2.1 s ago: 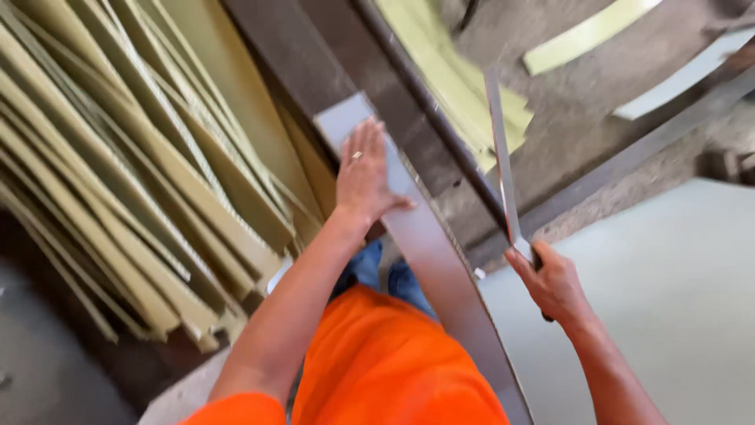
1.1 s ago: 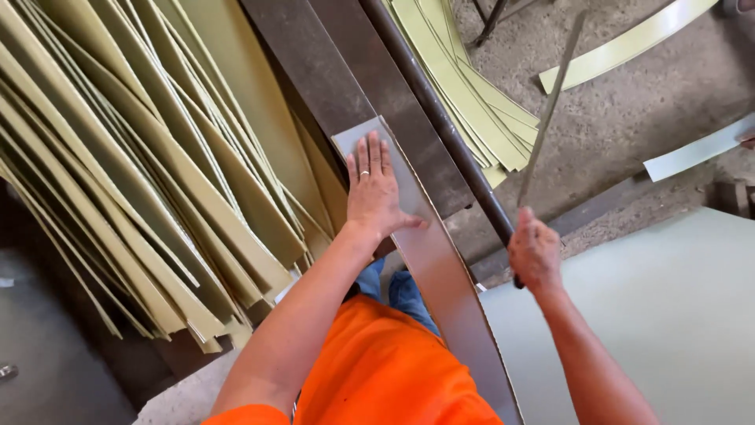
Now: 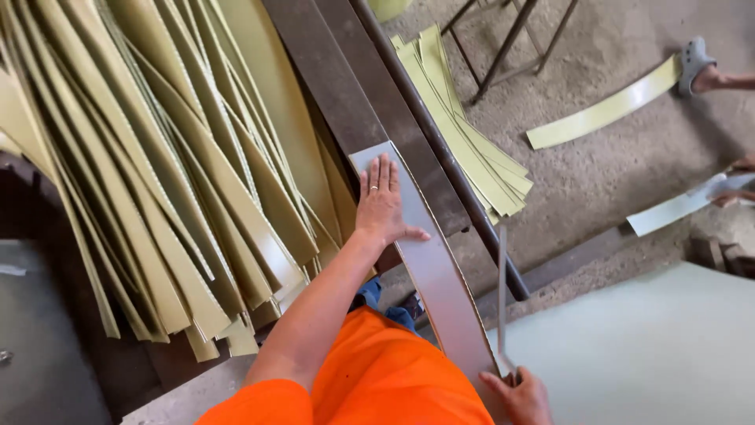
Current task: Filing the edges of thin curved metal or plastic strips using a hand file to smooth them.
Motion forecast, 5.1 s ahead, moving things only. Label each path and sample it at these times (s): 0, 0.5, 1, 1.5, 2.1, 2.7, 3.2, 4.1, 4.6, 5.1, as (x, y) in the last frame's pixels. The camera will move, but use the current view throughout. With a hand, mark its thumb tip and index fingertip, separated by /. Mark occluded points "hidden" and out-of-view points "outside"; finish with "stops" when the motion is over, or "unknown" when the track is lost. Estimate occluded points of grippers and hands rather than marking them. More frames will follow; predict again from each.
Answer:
long flat metal file with black handle: (503, 313) (459, 132) (436, 239) (443, 252) (408, 214) (447, 231) (436, 270) (439, 260) (412, 217) (435, 197)
long curved grey and yellow strip: (451, 307) (416, 155) (340, 105) (325, 123) (318, 112) (324, 118) (321, 120) (323, 122) (328, 123) (331, 125)
left hand: (426, 241)/(387, 158) (447, 265)/(452, 257) (372, 189)/(365, 202) (383, 222)/(375, 235) (380, 216)/(369, 226) (382, 215)/(372, 227) (378, 213)/(369, 226) (377, 212)/(371, 224) (377, 231)/(370, 246) (380, 228)/(375, 242)
right hand: (486, 373)/(506, 382) (451, 180)/(469, 195) (446, 289)/(458, 299) (457, 322)/(463, 337) (432, 263)/(446, 272) (459, 314)/(471, 323) (457, 338)/(472, 349) (456, 332)/(474, 338) (434, 275)/(451, 286) (440, 285)/(458, 294)

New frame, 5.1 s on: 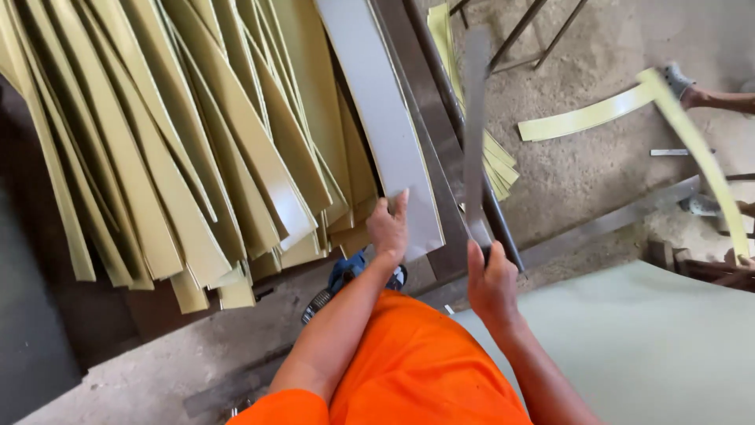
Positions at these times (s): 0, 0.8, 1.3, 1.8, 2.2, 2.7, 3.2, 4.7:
long flat metal file with black handle: (474, 159) (561, 43) (449, 107) (457, 147) (454, 156) (457, 216) (458, 167) (439, 99)
long curved grey and yellow strip: (372, 77) (376, 66) (377, 68) (383, 76) (400, 116) (413, 164) (419, 175) (420, 167)
left hand: (408, 190)/(395, 206) (416, 169)/(384, 98) (420, 167)/(387, 98) (419, 172)/(387, 104) (436, 217)/(410, 149) (412, 161)/(379, 86) (414, 175)/(378, 101) (404, 139)/(368, 58)
right hand: (472, 246)/(483, 259) (511, 140)/(511, 161) (456, 171)/(469, 182) (468, 198)/(485, 214) (470, 228)/(487, 249) (471, 276)/(485, 289) (470, 228)/(489, 245) (446, 163)/(466, 182)

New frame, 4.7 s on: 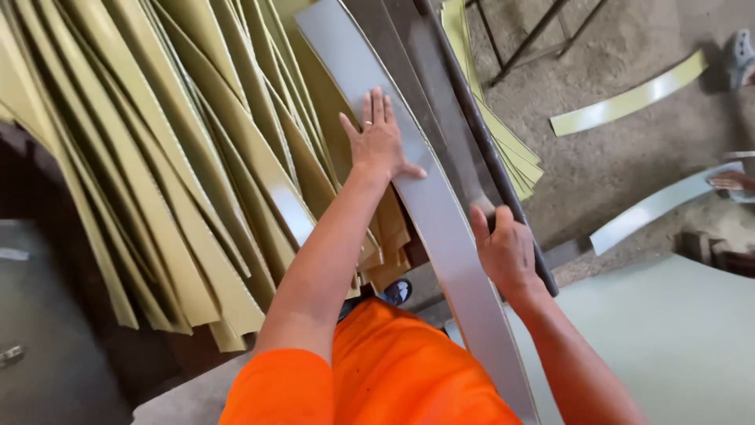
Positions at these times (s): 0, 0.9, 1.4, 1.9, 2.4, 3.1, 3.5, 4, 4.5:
long flat metal file with black handle: (458, 148) (449, 183) (441, 136) (424, 110) (427, 54) (444, 112) (480, 139) (518, 252) (518, 260)
long curved grey and yellow strip: (439, 218) (438, 227) (435, 214) (438, 216) (432, 209) (430, 215) (442, 223) (463, 230) (524, 215)
left hand: (421, 189)/(378, 103) (421, 194)/(395, 116) (412, 168)/(369, 84) (410, 165)/(368, 83) (409, 168)/(369, 85) (411, 168)/(370, 84) (413, 167)/(372, 82) (415, 168)/(370, 94) (517, 206)/(503, 205)
right hand: (468, 217)/(489, 235) (472, 247)/(491, 259) (461, 190)/(477, 201) (450, 164)/(468, 175) (441, 109)/(461, 129) (460, 181)/(482, 198) (476, 218)/(497, 238) (508, 313)/(529, 333) (529, 306)/(534, 320)

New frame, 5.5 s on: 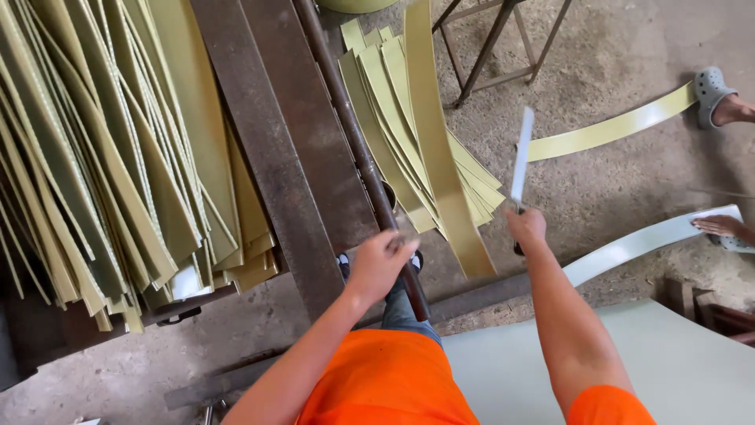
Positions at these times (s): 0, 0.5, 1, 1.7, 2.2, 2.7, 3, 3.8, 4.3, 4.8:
long flat metal file with black handle: (519, 177) (514, 341) (531, 279) (465, 253) (401, 263) (404, 279) (408, 286) (419, 322) (458, 263) (427, 321)
long curved grey and yellow strip: hidden hidden (19, 107) outside (105, 168) (277, 121) (272, 121) (288, 104) (291, 105) (285, 109)
left hand: (414, 246)/(403, 238) (155, 263)/(149, 265) (77, 211)/(77, 222) outside (141, 312)/(160, 336) (311, 227)/(286, 210) (360, 246)/(318, 213) (343, 199)/(333, 169) stops
right hand: (506, 213)/(519, 224) (500, 352)/(505, 353) (518, 320)/(524, 323) (451, 304)/(463, 318) (411, 322)/(426, 326) (419, 336)/(439, 342) (422, 339)/(444, 341) (443, 334)/(458, 366) (453, 299)/(460, 329) (437, 341)/(452, 370)

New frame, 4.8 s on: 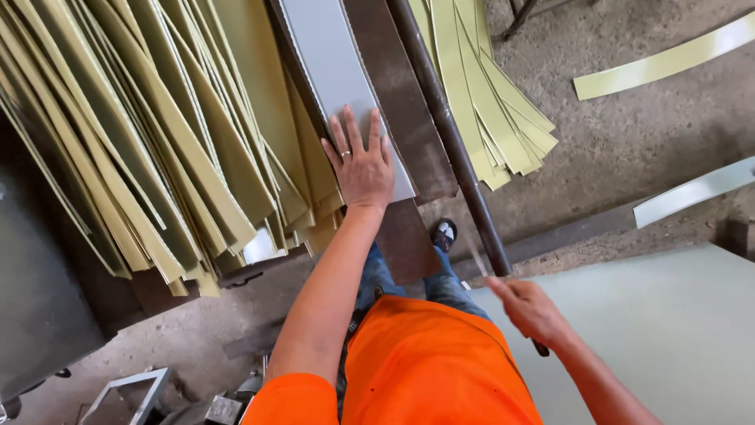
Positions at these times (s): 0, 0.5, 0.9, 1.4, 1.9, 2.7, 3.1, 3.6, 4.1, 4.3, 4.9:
long flat metal file with black handle: (481, 262) (486, 288) (473, 269) (477, 282) (487, 244) (483, 219) (524, 205) (500, 237) (449, 221) (486, 215) (459, 235)
long curved grey and yellow strip: (322, 35) (326, 36) (323, 38) (326, 35) (329, 32) (326, 48) (298, 22) (304, 30) (319, 36) (318, 43) (333, 70)
right hand: (493, 281)/(510, 309) (503, 290)/(512, 321) (489, 286)/(504, 316) (490, 286)/(498, 317) (482, 276)/(490, 304) (494, 265)/(506, 287) (528, 258)/(515, 267) (502, 254)/(492, 276) (460, 260)/(466, 285) (491, 255)/(491, 280) (474, 269)/(477, 292)

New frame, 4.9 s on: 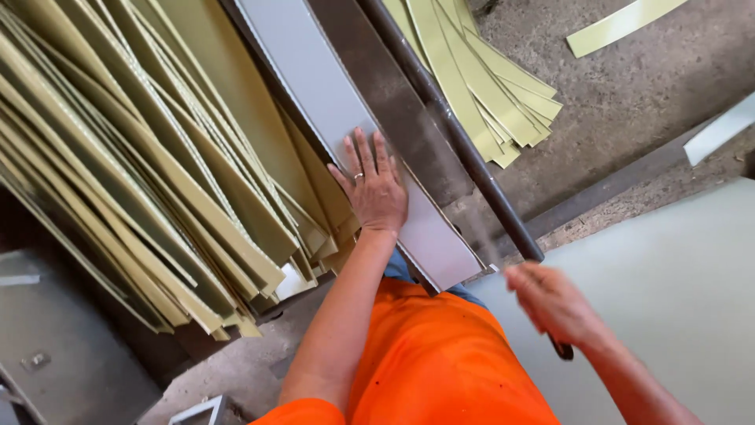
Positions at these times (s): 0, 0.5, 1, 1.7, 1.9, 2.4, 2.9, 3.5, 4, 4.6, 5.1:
long flat metal file with black handle: (484, 242) (492, 216) (525, 172) (455, 168) (471, 169) (521, 246) (566, 253) (513, 285) (496, 248) (493, 229) (439, 231)
long curved grey and yellow strip: (330, 100) (332, 101) (332, 92) (329, 86) (330, 90) (363, 165) (363, 178) (368, 186) (377, 181) (384, 188) (386, 183)
left hand: (392, 161)/(375, 131) (394, 166)/(377, 137) (372, 126)/(357, 97) (374, 126)/(359, 95) (380, 131)/(364, 102) (393, 189)/(375, 161) (401, 202)/(383, 174) (407, 203)/(392, 173) (409, 201)/(393, 173) (385, 156)/(371, 126) (385, 155)/(372, 126)
right hand: (505, 275)/(513, 297) (498, 237)/(502, 255) (538, 205)/(530, 233) (451, 218)/(478, 234) (457, 220)/(491, 227) (513, 308)/(536, 315) (558, 311)/(567, 324) (530, 294)/(536, 313) (505, 280)/(520, 312) (506, 255)/(513, 285) (467, 248)/(481, 272)

